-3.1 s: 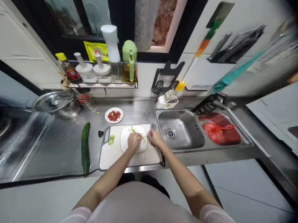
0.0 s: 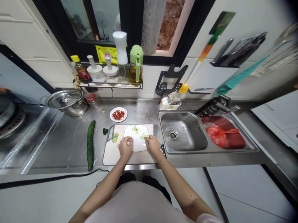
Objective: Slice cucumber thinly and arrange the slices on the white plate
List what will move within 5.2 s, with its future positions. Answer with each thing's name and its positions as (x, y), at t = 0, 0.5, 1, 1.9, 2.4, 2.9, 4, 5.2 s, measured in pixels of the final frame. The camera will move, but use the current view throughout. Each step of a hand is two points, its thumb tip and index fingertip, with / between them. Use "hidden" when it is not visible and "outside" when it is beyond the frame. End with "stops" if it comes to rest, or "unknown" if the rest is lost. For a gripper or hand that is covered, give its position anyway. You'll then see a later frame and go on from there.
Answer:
thin cucumber slice: (115, 139) (114, 139) (114, 139) (117, 139) (127, 139) (131, 139) (134, 138) (136, 143)
left hand: (131, 139)/(132, 139) (119, 141)/(119, 140) (113, 141)/(111, 140) (118, 136)/(116, 136) (126, 137)/(124, 133) (128, 137)/(129, 136) (132, 135)/(134, 141) (137, 142)/(134, 142)
right hand: (146, 140)/(144, 139) (149, 138)/(148, 137) (151, 141)/(149, 139) (145, 139)/(143, 138) (129, 136)/(127, 137) (132, 136)/(131, 138) (136, 135)/(136, 137) (138, 141)/(137, 143)

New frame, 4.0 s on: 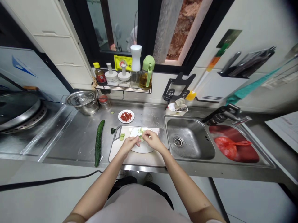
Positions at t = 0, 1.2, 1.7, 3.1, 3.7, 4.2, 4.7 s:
thin cucumber slice: (141, 138) (142, 143) (142, 148) stops
left hand: (139, 135)/(140, 141) (143, 142)/(140, 143) (140, 144)/(139, 146) (140, 144)/(139, 146) (139, 144)/(139, 144) (128, 143)/(128, 142) (119, 139)/(118, 138)
right hand: (143, 135)/(142, 137) (144, 142)/(143, 144) (144, 146)/(143, 148) (142, 149)/(141, 149) (143, 148)/(142, 146) (156, 144)/(154, 143) (160, 147)/(158, 146)

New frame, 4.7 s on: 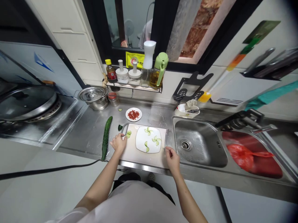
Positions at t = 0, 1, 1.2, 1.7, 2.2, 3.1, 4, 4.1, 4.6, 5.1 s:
thin cucumber slice: (128, 136) (137, 133) (140, 133) (146, 134) (147, 134) (149, 133) (148, 135) (149, 136) (149, 139) (146, 144)
right hand: (167, 149)/(165, 148) (162, 145)/(160, 144) (155, 135)/(153, 135) (148, 132)/(147, 133) (149, 130)/(148, 132) (149, 131)/(149, 132) (150, 132)/(151, 134) (150, 133)/(151, 135) (149, 136)/(151, 137) (149, 142)/(148, 142)

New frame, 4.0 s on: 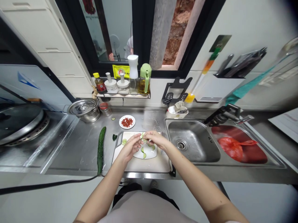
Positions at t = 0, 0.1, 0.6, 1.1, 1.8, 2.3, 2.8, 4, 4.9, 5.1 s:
thin cucumber slice: (142, 141) (142, 141) (143, 144) (142, 150) (143, 152) stops
left hand: (141, 136)/(142, 134) (142, 138)/(141, 133) (143, 142)/(140, 134) (140, 149)/(140, 148) (140, 152)/(141, 153) (139, 152)/(140, 154) (139, 152)/(139, 151) (143, 151)/(140, 151) (139, 151)/(137, 153) (133, 150)/(132, 152)
right hand: (143, 137)/(145, 139) (143, 138)/(145, 140) (143, 141)/(145, 142) (145, 147)/(144, 147) (146, 150)/(145, 151) (146, 150)/(145, 150) (148, 149)/(148, 148) (149, 151)/(150, 150) (157, 153)/(158, 155) (160, 154)/(160, 157)

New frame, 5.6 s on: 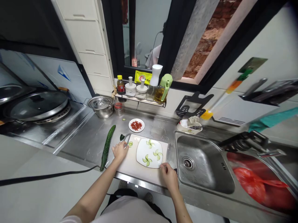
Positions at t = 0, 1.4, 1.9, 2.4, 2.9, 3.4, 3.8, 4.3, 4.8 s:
thin cucumber slice: (130, 144) (145, 150) (146, 150) (146, 150) (146, 147) (146, 149) (146, 148) (146, 150) (147, 151)
left hand: (128, 145)/(126, 144) (144, 146)/(144, 145) (146, 148)/(145, 148) (145, 147)/(144, 147) (147, 150)/(145, 145) (147, 153)/(146, 147) (146, 152)/(145, 147) (145, 149)/(145, 150) (146, 149)/(146, 150)
right hand: (162, 165)/(161, 168) (146, 147)/(146, 149) (148, 149)/(148, 150) (146, 148)/(148, 150) (146, 150)/(148, 152) (148, 152)/(150, 154) (147, 148)/(147, 150) stops

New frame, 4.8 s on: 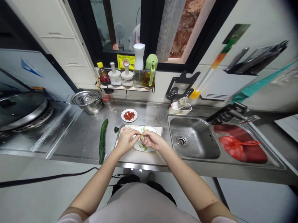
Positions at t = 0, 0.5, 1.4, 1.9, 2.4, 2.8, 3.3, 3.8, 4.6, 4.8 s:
thin cucumber slice: (142, 137) (141, 138) (138, 134) stops
left hand: (140, 136)/(141, 136) (140, 135)/(140, 135) (139, 134)/(137, 129) (135, 134)/(137, 130) (136, 134)/(137, 132) stops

